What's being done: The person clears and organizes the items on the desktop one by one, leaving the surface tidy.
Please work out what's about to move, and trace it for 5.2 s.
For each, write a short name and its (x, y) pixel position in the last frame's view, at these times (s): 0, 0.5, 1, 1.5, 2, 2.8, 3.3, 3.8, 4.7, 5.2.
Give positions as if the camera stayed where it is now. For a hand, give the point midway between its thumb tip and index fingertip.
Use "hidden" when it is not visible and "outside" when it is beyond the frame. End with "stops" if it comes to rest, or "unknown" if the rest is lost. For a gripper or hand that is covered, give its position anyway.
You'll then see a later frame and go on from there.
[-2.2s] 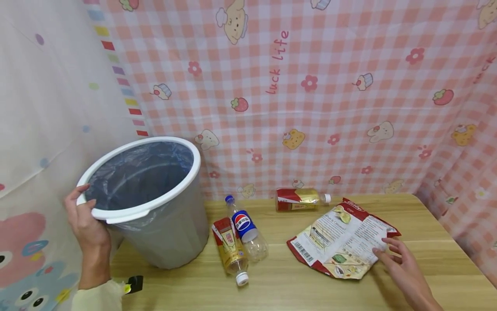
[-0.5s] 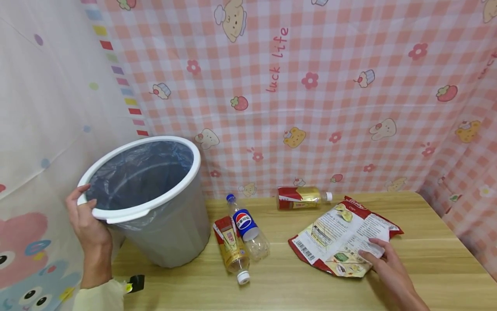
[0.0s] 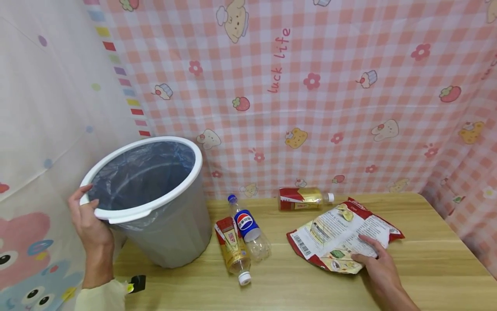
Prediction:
red and white snack bag: (344, 237) (351, 237) (361, 234) (368, 231) (367, 226) (342, 214) (323, 201) (293, 181) (218, 146) (167, 149)
right hand: (350, 239) (362, 235) (374, 230) (368, 209) (360, 201) (336, 187) (320, 176) (292, 155) (220, 114) (167, 115)

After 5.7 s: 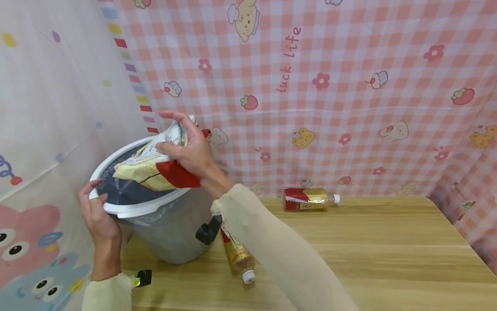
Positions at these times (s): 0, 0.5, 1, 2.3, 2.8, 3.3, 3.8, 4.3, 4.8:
red and white snack bag: (162, 159) (164, 171) (162, 177) (156, 177) (149, 181) (168, 189) stops
right hand: (163, 131) (165, 142) (156, 146) (159, 154) (160, 155) (155, 153) (166, 153) (198, 153) (234, 167)

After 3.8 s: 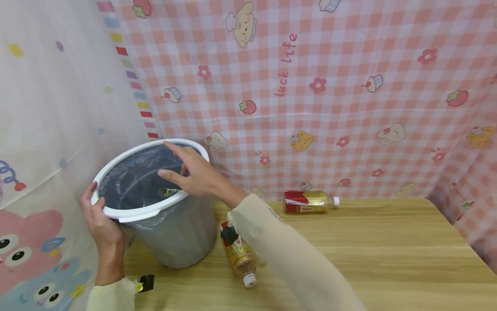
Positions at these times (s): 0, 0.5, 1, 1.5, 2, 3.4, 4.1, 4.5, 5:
clear Pepsi bottle with blue label: hidden (253, 229) (253, 229) (253, 229) (253, 229) (254, 229) (253, 227) (257, 227) (263, 216)
right hand: (166, 157) (198, 156) (234, 170) (253, 193) (263, 213) (264, 237) (264, 233) (271, 228) (278, 218)

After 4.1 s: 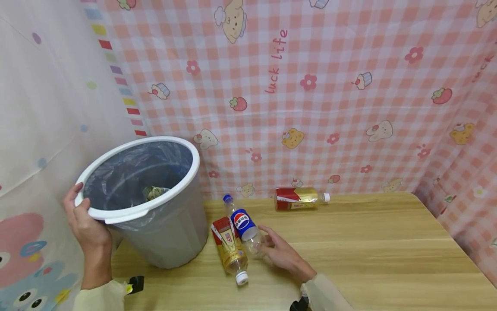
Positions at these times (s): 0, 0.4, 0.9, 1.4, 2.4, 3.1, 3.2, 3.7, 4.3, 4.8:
clear Pepsi bottle with blue label: (245, 225) (248, 225) (255, 214) (258, 201) (252, 163) (213, 145) (208, 146) (182, 153) (163, 160) (158, 171)
right hand: (256, 231) (263, 226) (270, 215) (275, 204) (279, 168) (249, 147) (244, 146) (221, 143) (194, 142) (184, 146)

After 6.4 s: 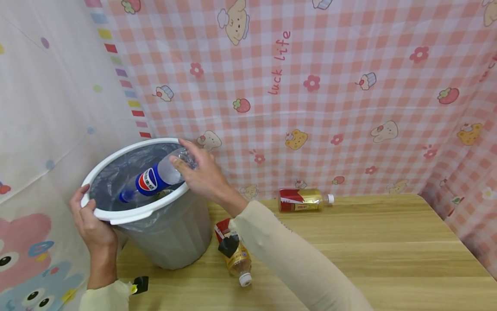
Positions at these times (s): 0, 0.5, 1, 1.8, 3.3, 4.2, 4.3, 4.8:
right hand: (177, 147) (182, 151) (203, 166) (226, 206) (238, 244) (241, 242) stops

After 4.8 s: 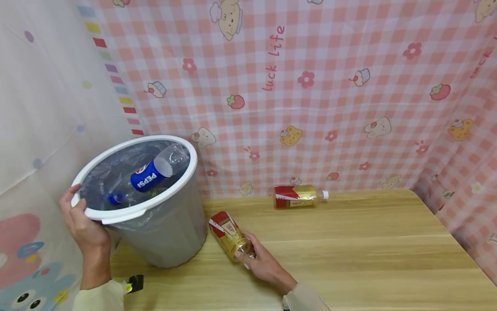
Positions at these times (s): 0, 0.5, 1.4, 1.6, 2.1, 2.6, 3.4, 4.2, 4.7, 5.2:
red and gold tea bottle: (231, 238) (236, 234) (243, 207) (244, 200) (239, 181) (230, 163) (198, 143) (160, 141) (136, 146) (131, 153)
right hand: (237, 237) (242, 232) (252, 209) (253, 203) (251, 185) (245, 169) (218, 152) (180, 148) (156, 152) (149, 158)

